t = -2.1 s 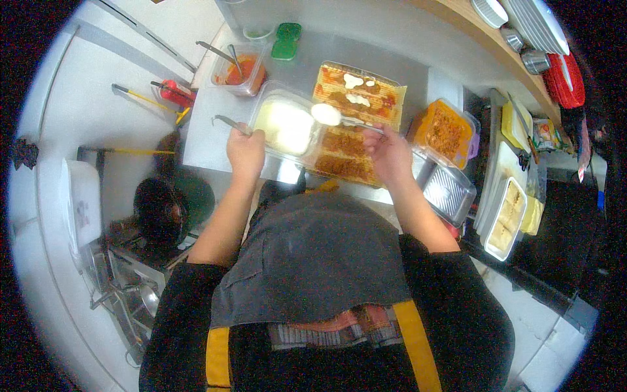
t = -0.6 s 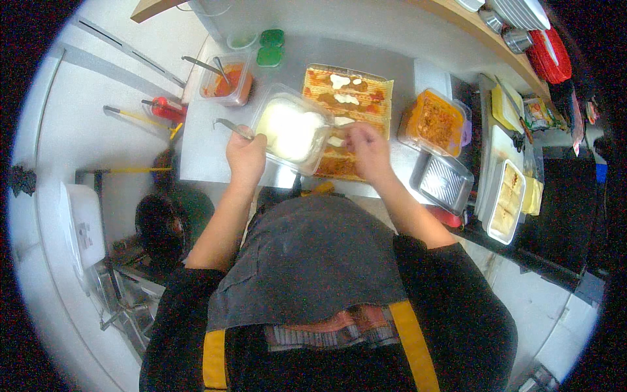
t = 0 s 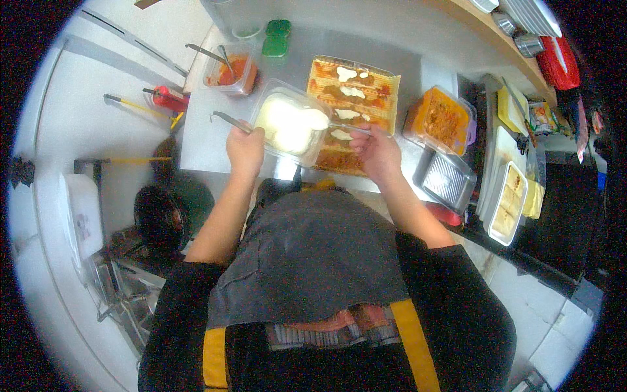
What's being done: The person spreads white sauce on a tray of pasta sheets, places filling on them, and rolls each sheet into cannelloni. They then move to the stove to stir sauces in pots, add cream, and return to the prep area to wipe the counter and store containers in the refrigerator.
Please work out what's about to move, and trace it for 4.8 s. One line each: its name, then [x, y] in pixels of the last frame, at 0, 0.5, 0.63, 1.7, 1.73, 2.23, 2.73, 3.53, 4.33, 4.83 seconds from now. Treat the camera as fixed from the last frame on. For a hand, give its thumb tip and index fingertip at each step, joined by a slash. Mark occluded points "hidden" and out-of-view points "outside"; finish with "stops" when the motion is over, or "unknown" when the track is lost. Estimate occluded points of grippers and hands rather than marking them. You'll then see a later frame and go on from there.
clear tub of white sauce: [290, 124] [262, 127] [259, 129] [326, 119] [329, 118] [394, 53] [402, 61] stops
metal spoon: [339, 125] [355, 157] [360, 161] [350, 123] [354, 121] [411, 53] [413, 57] [419, 53] stops
left hand: [257, 131]/[253, 133] [234, 138]/[230, 138] [231, 140]/[229, 140] [294, 118]/[290, 116] [301, 115]/[296, 112] [271, 161]/[261, 151] [241, 252]/[233, 246] [255, 230]/[255, 223] [260, 219]/[261, 218] [312, 190]/[317, 194]
right hand: [373, 127]/[362, 126] [373, 154]/[366, 155] [378, 161]/[372, 161] [359, 129]/[357, 125] [362, 126]/[358, 121] [416, 60]/[413, 57] [429, 60]/[429, 62] outside/[312, 381] outside [389, 367]/[399, 355]

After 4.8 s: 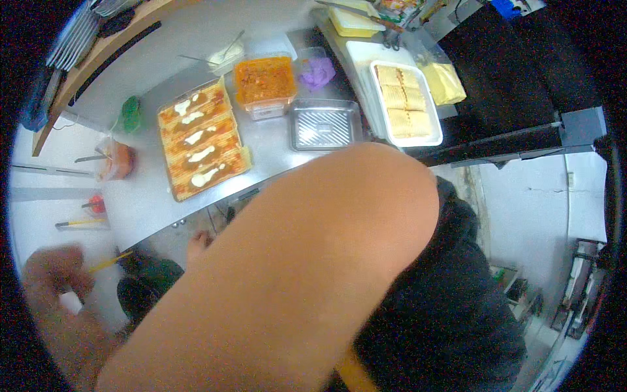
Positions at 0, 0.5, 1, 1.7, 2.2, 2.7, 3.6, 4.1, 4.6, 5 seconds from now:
metal baking tray: [202, 138] [201, 139] [196, 142] [183, 151] stops
pasta sheet with filling: [209, 175] [211, 176] [199, 180] [157, 176] [145, 169] [145, 164] [146, 157] [146, 159] [146, 154] [146, 154]
pasta sheet with filling: [202, 155] [203, 155] [193, 158] [167, 162] [163, 153] stops
pasta sheet with filling: [197, 136] [199, 137] [195, 139] [189, 147] [180, 144] stops
left hand: [209, 211]/[216, 213] [232, 182]/[238, 183] [213, 186]/[221, 193] [165, 189]/[166, 189] [169, 208]/[168, 204] [164, 196]/[164, 194] [163, 182]/[162, 176] [160, 174]/[156, 166] [149, 160]/[147, 157] [149, 165]/[153, 163]
right hand: [162, 332]/[163, 317] [362, 187]/[358, 178] [284, 155]/[281, 149] [242, 182]/[241, 175] [183, 204]/[178, 197] [174, 190]/[177, 189] [171, 178]/[167, 169] [164, 168]/[166, 164] [162, 146]/[163, 139] [170, 161]/[174, 150]

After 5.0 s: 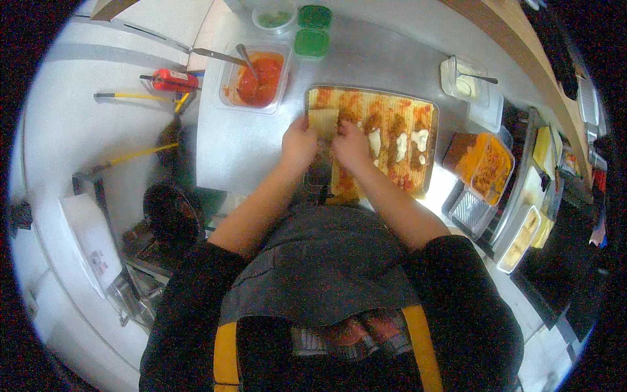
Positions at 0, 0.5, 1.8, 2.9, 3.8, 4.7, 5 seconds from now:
pasta sheet with filling: [323, 120] [323, 121] [322, 125] [321, 133] [319, 129] [325, 137] [324, 134]
left hand: [312, 128]/[313, 123] [307, 129]/[310, 122] [315, 153]/[310, 154] [317, 160]/[316, 134] [311, 144]/[313, 134] [331, 133]/[337, 127] [330, 122]/[335, 118]
right hand: [337, 137]/[343, 122] [334, 137]/[337, 121] [321, 151]/[316, 133] [326, 155]/[326, 146] [326, 146]/[323, 124] [325, 154]/[321, 150] [336, 139]/[327, 140]

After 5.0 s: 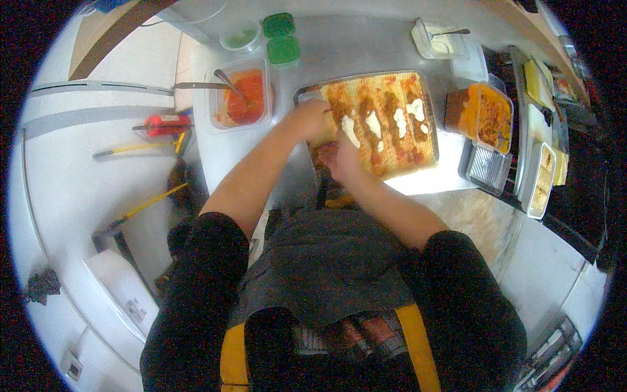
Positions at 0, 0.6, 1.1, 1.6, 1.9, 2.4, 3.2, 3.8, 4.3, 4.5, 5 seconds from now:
pasta sheet with filling: [322, 132] [321, 122] [314, 115] [313, 102] [309, 100] [308, 100] [416, 161] [476, 149] [470, 141] [475, 139] [484, 153]
left hand: [324, 119]/[328, 114] [312, 127]/[315, 118] [302, 127]/[297, 113] [299, 124]/[296, 113] [299, 112]/[294, 107] [300, 101]/[298, 100] [293, 152]/[292, 149] [326, 180]/[323, 176] [326, 192]/[323, 186] [329, 193]/[325, 188] [344, 184]/[340, 171]
right hand: [335, 134]/[327, 137] [325, 129]/[324, 132] [320, 117]/[325, 117] [323, 98]/[318, 100] [321, 90]/[317, 94] [313, 86]/[307, 90] [422, 150]/[406, 144] [484, 149]/[477, 142] [469, 145]/[463, 139] [471, 147]/[466, 143] [435, 175]/[434, 163]

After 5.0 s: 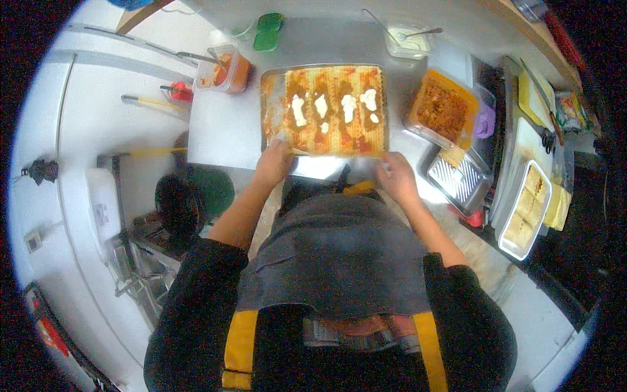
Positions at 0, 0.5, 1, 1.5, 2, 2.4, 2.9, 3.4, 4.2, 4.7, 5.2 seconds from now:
pasta sheet with filling: [299, 111] [300, 110] [301, 106] [301, 102] [299, 109] [302, 102] [299, 99] [295, 97] [289, 114] stops
left hand: [290, 159]/[290, 147] [300, 148]/[298, 147] [297, 103]/[296, 99] [298, 123]/[300, 108] [298, 119]/[298, 106] [301, 101]/[301, 100] [293, 93]/[290, 93] [292, 108]/[290, 92] [288, 132]/[284, 110] [285, 116]/[283, 113] [285, 111]/[287, 100]
right hand: [381, 167]/[382, 156] [308, 153]/[310, 145] [316, 110]/[317, 104] [308, 125]/[310, 110] [304, 116]/[306, 113] [309, 108]/[314, 105] [309, 101]/[312, 92] [304, 106]/[299, 89] [295, 128]/[296, 121] [300, 120]/[300, 102] [299, 133]/[294, 114]

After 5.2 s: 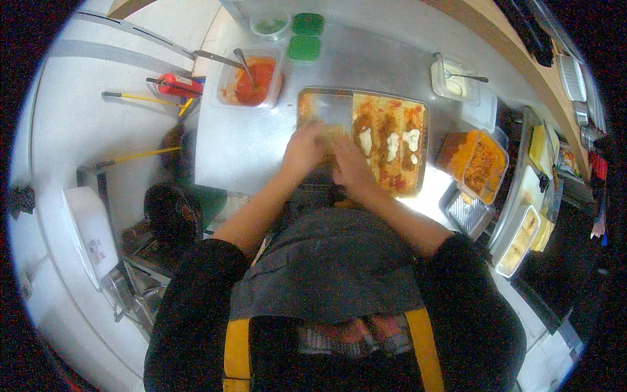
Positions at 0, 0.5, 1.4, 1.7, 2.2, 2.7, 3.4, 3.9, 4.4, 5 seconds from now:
pasta sheet with filling: [332, 140] [329, 152] [315, 154] [320, 152] [394, 187] [465, 211] [454, 203] [457, 206] [457, 211] [457, 211]
left hand: [322, 138]/[324, 124] [325, 141]/[326, 138] [303, 149]/[306, 136] [293, 143]/[295, 133] [265, 161]/[267, 158] [262, 196]/[260, 190] [278, 223]/[275, 215] [288, 212]/[284, 204] [346, 189]/[349, 180] [355, 144]/[353, 142]
right hand: [334, 162]/[330, 141] [339, 149]/[334, 152] [309, 150]/[311, 143] [320, 147]/[317, 140] [405, 184]/[395, 173] [467, 208]/[465, 199] [457, 210]/[460, 203] [462, 210]/[465, 206] [398, 204]/[399, 193] [372, 149]/[373, 148]

